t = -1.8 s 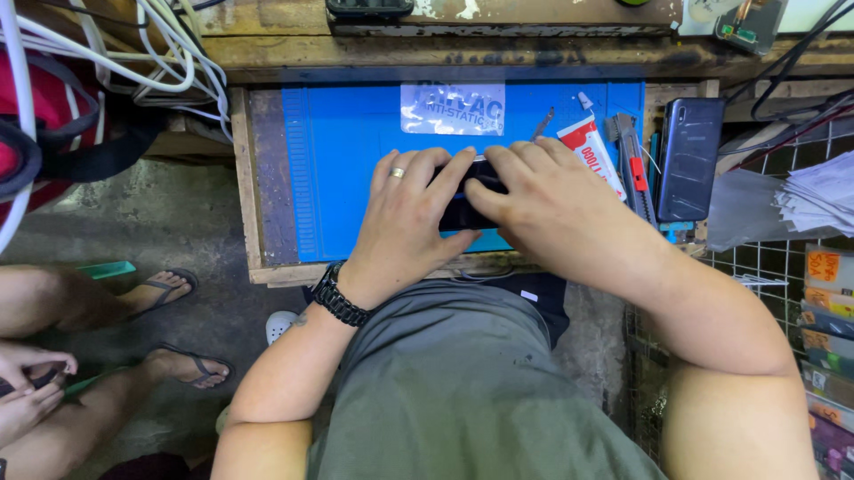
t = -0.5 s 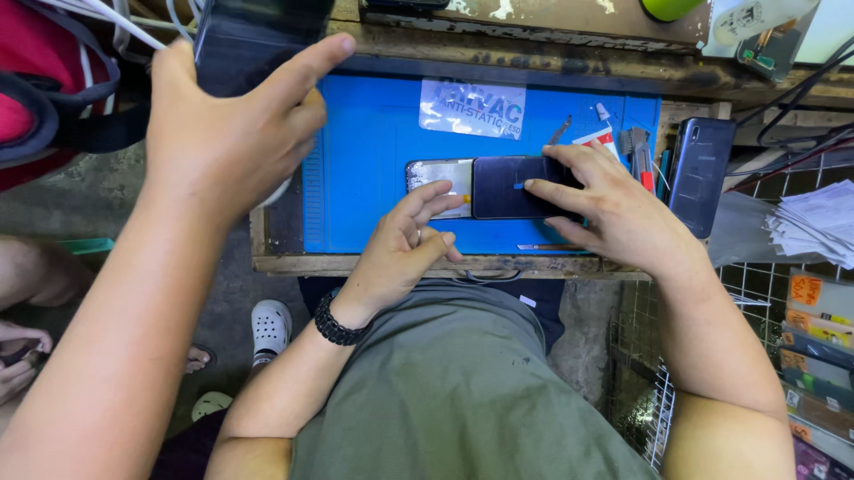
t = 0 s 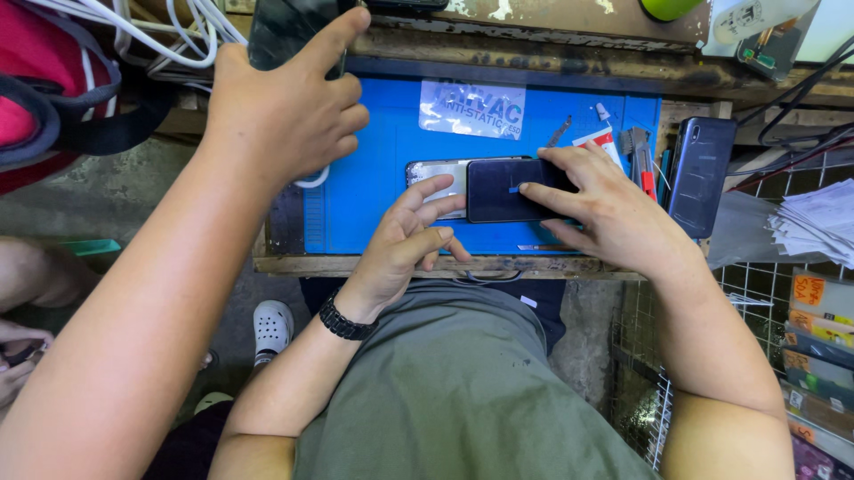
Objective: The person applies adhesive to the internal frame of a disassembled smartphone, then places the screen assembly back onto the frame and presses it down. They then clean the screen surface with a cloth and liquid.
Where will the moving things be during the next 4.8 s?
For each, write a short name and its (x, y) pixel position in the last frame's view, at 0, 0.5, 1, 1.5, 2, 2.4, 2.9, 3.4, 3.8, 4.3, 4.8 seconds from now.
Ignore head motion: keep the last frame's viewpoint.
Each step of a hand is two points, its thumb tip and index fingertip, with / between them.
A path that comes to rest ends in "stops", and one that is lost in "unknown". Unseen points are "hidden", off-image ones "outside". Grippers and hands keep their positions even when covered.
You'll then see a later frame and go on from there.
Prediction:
black smartphone screen assembly: (526, 189) (510, 192) (474, 188) (466, 190) (468, 188) (467, 187) (468, 186) (470, 185) (477, 185) stops
left hand: (448, 234)/(450, 178) (434, 231)/(434, 185) (391, 231)/(379, 189) (401, 237)/(389, 190) (418, 238)/(411, 192) (435, 245)/(422, 198) (433, 246)/(421, 195) (430, 245)/(423, 195) (432, 244)/(425, 196) (432, 243)/(427, 195) (432, 229)/(427, 193)
right hand: (548, 228)/(522, 187) (535, 230)/(507, 192) (501, 226)/(471, 189) (494, 225)/(463, 187) (496, 223)/(461, 187) (494, 222)/(460, 186) (495, 221)/(459, 183) (493, 218)/(459, 182) (551, 202)/(558, 160) (547, 233)/(554, 199) (540, 225)/(543, 191)

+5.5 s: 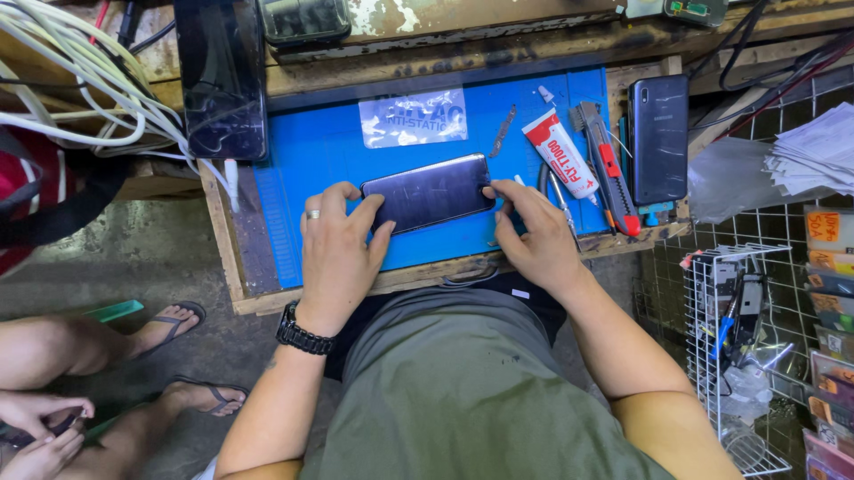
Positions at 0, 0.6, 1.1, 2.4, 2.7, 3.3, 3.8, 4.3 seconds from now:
left hand: (389, 228)/(377, 197) (391, 235)/(376, 195) (391, 235)/(376, 195) (384, 242)/(368, 193) (387, 243)/(371, 193) (398, 239)/(385, 187) (419, 233)/(408, 183) (422, 231)/(409, 182)
right hand: (500, 216)/(496, 184) (501, 217)/(496, 185) (501, 214)/(497, 182) (483, 215)/(480, 151) (485, 217)/(479, 151) (463, 224)/(450, 158) (451, 224)/(430, 160) (441, 228)/(413, 166)

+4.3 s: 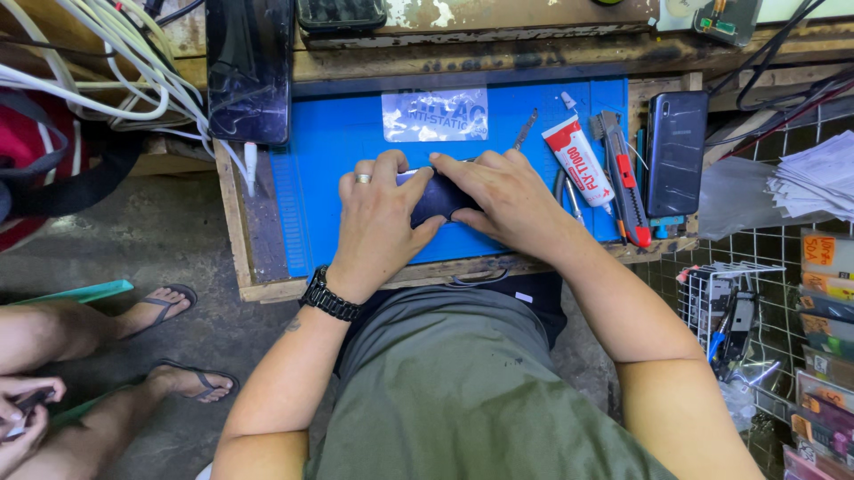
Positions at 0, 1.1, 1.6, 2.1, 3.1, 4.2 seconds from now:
blue cloth: hidden hidden hidden hidden (543, 270) (539, 302)
wooden drawer with metal handle: hidden (481, 274) (481, 274) (488, 279) (495, 306) (499, 380)
left hand: (439, 224)/(430, 173) (389, 243)/(380, 223) (394, 239)/(383, 221) (413, 270)/(400, 246) (418, 285)/(413, 266) (513, 332)/(510, 300)
right hand: (458, 222)/(435, 158) (537, 304)/(553, 303) (594, 297)/(598, 292) (543, 286)/(561, 260) (576, 277)/(580, 269) (567, 344)/(569, 329)

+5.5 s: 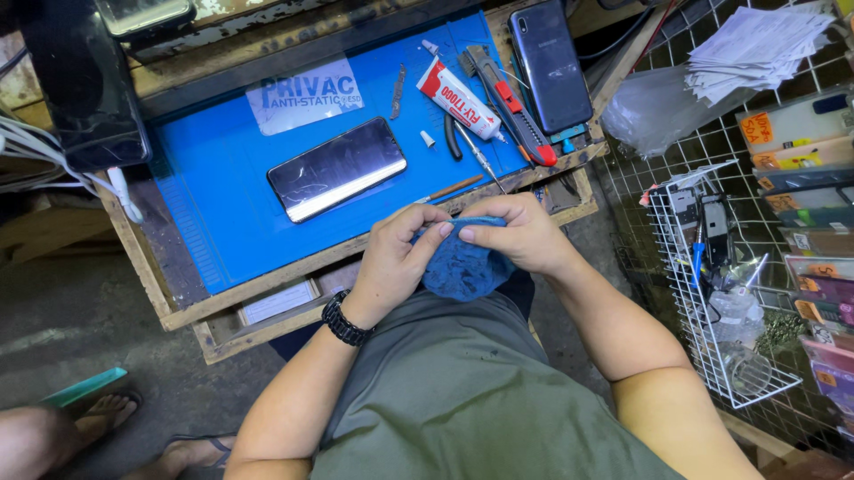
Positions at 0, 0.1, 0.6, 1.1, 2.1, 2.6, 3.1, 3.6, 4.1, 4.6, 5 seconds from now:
blue cloth: (464, 261) (466, 260) (466, 264) (461, 263) (457, 259) (467, 259) (466, 255) (466, 255) (492, 264) (468, 246) (469, 241)
left hand: (447, 227)/(445, 219) (445, 227)/(444, 220) (450, 239)/(451, 226) (428, 230)/(431, 230) (422, 234)/(423, 233) (471, 242)/(468, 225) (467, 240)/(463, 228) (467, 216)/(461, 213) (491, 232)/(486, 212) outside outside
right hand: (466, 234)/(456, 226) (468, 229)/(459, 224) (465, 236)/(455, 232) (473, 239)/(466, 235) (501, 254)/(499, 239) (492, 244)/(483, 235) (500, 232)/(492, 217) (496, 249)/(479, 238) (542, 248)/(513, 233) (528, 239)/(512, 226) (531, 219)/(507, 209)

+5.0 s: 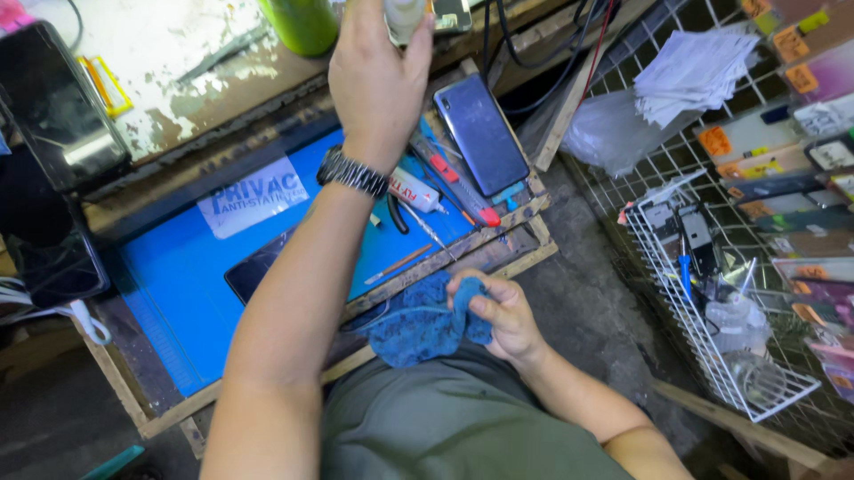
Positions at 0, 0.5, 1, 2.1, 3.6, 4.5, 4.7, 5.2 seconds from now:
black smartphone screen assembly: (258, 271) (258, 271) (258, 271) (258, 271) (258, 271) (286, 266) (288, 272) (269, 322)
blue cloth: (427, 323) (416, 335) (406, 341) (404, 345) (399, 344) (398, 335) stops
small clear squeeze bottle: (404, 13) (353, 314) (347, 317) (344, 317) (170, 329) stops
left hand: (426, 29)/(389, 2) (349, 332)/(344, 292) (336, 340)/(345, 304) (330, 343)/(338, 310) (192, 342)/(122, 336) (290, 275)/(259, 228) (293, 284)/(269, 261) (282, 334)/(260, 324)
right hand: (475, 304)/(455, 292) (451, 299)/(438, 280) (435, 315)/(426, 293) (433, 316)/(424, 294) (417, 322)/(412, 300) (415, 324)/(409, 309) (415, 322)/(408, 301) (414, 316)/(410, 291)

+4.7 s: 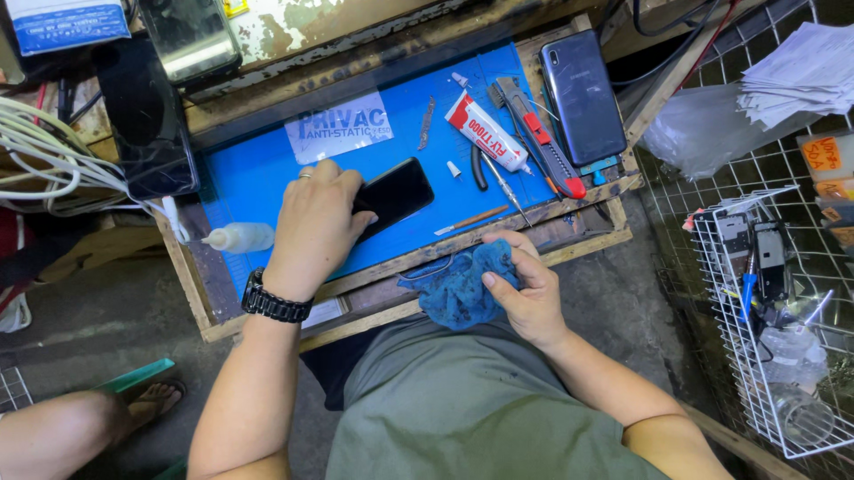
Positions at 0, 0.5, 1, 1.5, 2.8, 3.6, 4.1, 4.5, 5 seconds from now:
black smartphone screen assembly: (379, 201) (360, 244) (370, 305) (368, 308) (368, 313) (356, 316) stops
blue cloth: (466, 288) (467, 287) (451, 288) (446, 293) (428, 293) (472, 269) (478, 276) (479, 281) (482, 286)
left hand: (372, 219)/(355, 190) (358, 264)/(340, 250) (372, 318)/(364, 304) (371, 319)/(367, 306) (372, 323)/(369, 306) (363, 321)/(358, 300) stops
right hand: (485, 279)/(481, 257) (486, 272)/(486, 246) (453, 259)/(436, 239) (402, 267)/(376, 265) (375, 266)/(345, 272) (407, 275)/(385, 269) (404, 292)/(387, 286) (415, 315)/(394, 313) (418, 326)/(397, 325)

